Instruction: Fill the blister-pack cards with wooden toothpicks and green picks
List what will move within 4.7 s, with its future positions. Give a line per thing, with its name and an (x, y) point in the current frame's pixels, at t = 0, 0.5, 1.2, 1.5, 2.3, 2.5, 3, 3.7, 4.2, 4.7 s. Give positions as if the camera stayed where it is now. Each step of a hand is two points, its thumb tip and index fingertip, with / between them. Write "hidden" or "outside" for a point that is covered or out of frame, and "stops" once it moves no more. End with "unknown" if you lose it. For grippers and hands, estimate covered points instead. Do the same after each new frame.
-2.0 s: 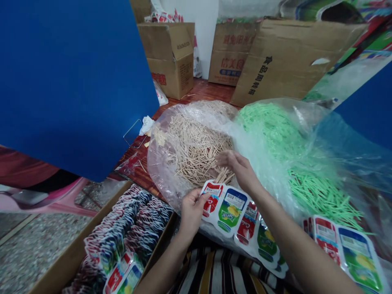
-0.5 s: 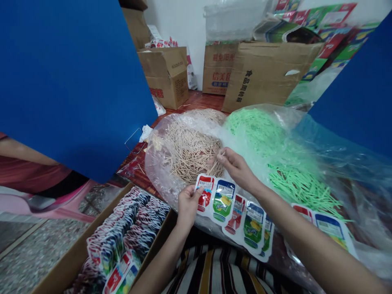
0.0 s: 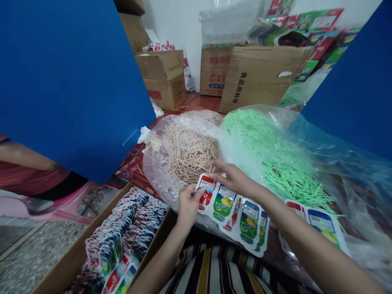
red and green blister-pack card: (216, 200) (219, 204) (231, 204) (233, 201) (233, 202) (225, 197) (229, 191) (249, 206) stops
left hand: (205, 186)/(204, 190) (205, 187)/(206, 189) (226, 202)/(223, 197) (228, 199)/(224, 195) (230, 198)/(226, 197) (226, 196)/(222, 191) (230, 195)/(228, 191) (255, 203)/(249, 198) (257, 209)/(250, 203) (256, 207)/(247, 198)
right hand: (211, 173)/(206, 168) (218, 193)/(211, 171) (227, 193)/(223, 188) (233, 192)/(231, 178) (238, 189)/(237, 190) (235, 186)/(235, 189) (242, 185)/(241, 187) (286, 176)/(280, 182) (283, 175)/(284, 172) (292, 181)/(293, 181)

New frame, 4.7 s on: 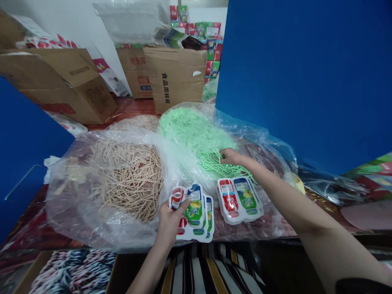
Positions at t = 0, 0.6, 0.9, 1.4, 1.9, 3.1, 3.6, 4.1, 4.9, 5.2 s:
bunch of green picks: hidden (224, 158) (234, 149) hidden hidden hidden (225, 157) (222, 157) (221, 148) hidden
left hand: (190, 202)/(186, 196) (192, 201)/(188, 196) (193, 204)/(189, 198) (193, 206)/(190, 200) (190, 205)/(188, 200) (194, 206)/(190, 203) stops
right hand: (221, 161)/(222, 160) (221, 159)/(226, 164) (229, 150)/(225, 154) (217, 165)/(217, 161) (218, 161)/(218, 160) unknown

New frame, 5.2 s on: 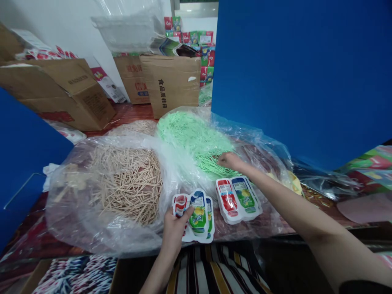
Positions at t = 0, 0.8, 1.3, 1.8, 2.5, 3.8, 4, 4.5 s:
red and green blister-pack card: (190, 210) (194, 212) (196, 212) (194, 210) (192, 206) (199, 198) (200, 199) (199, 204)
bunch of green picks: hidden hidden (222, 160) (222, 160) (223, 158) (209, 172) (208, 175) hidden
left hand: (194, 208)/(191, 206) (199, 209)/(194, 204) (199, 208)/(195, 204) (197, 207)/(194, 203) (197, 202)/(194, 200) (202, 197)/(199, 192) (202, 197)/(198, 190) (201, 199)/(199, 195)
right hand: (216, 164)/(221, 165) (216, 164)/(221, 165) (220, 163)/(221, 162) (218, 163)/(225, 165) (218, 159)/(224, 162) (206, 177)/(200, 180) (210, 174)/(203, 170) (209, 196)/(204, 184)

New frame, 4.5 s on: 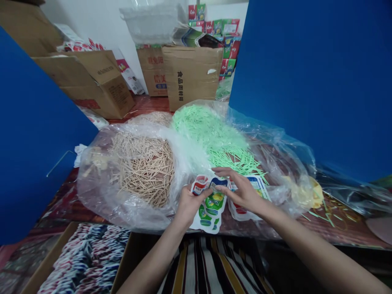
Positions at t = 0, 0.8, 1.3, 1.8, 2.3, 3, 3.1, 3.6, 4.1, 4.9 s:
red and green blister-pack card: (209, 193) (211, 189) (230, 207) (248, 194) (242, 188) stops
red and green blister-pack card: (204, 216) (204, 216) (204, 216) (204, 216) (204, 216) (184, 210) (181, 210) (159, 216) (126, 215) (120, 205)
left hand: (213, 189)/(210, 185) (211, 189)/(207, 184) (228, 206)/(224, 200) unknown
right hand: (221, 186)/(217, 175) (218, 191)/(215, 189) (240, 204)/(238, 189) (254, 187)/(259, 174) (244, 190)/(239, 184) (195, 191)/(188, 186) (192, 191)/(186, 189) (174, 188)/(179, 192) (157, 173)/(152, 162) (154, 168)/(153, 168)

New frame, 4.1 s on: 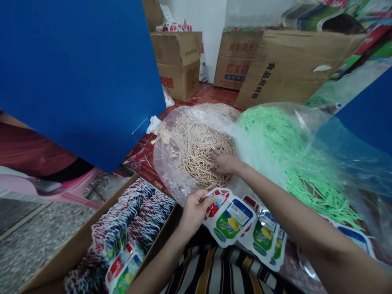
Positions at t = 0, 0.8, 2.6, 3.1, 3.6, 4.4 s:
red and green blister-pack card: (225, 216) (216, 204) (206, 200) (208, 195) (213, 195) (221, 194)
bunch of wooden toothpicks: hidden (220, 157) hidden (216, 161) (219, 163) (233, 149)
left hand: (216, 197)/(212, 203) (204, 192)/(204, 195) (193, 188)/(193, 191) (196, 185)/(195, 187) (201, 184)/(200, 187) (209, 181)/(208, 185)
right hand: (214, 169)/(211, 156) (215, 163)/(213, 162) (214, 171)/(211, 168) (212, 165)/(212, 166) (213, 161)/(222, 167) (229, 148)/(232, 146)

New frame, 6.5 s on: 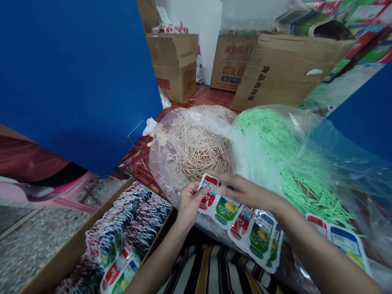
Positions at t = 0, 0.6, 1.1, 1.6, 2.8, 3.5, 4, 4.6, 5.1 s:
red and green blister-pack card: (219, 202) (230, 207) (251, 213) (283, 229) (279, 227) (287, 235) (288, 233) (286, 230) (289, 224)
bunch of green picks: hidden hidden hidden hidden hidden (314, 188) (327, 188) (335, 192) (346, 204)
left hand: (209, 188)/(207, 188) (221, 192)/(216, 191) (247, 210)/(241, 204) (281, 234)/(274, 220) (291, 228)/(279, 218) (299, 233)/(286, 223) (300, 229)/(285, 221) (301, 229)/(287, 224) (301, 221)/(288, 215)
right hand: (219, 188)/(209, 166) (231, 196)/(224, 188) (253, 202)/(245, 193) (286, 219)/(279, 218) (293, 188)/(303, 194) (306, 191)/(313, 197) (322, 186)/(317, 192) (335, 188)/(333, 197) (353, 195)/(346, 207)

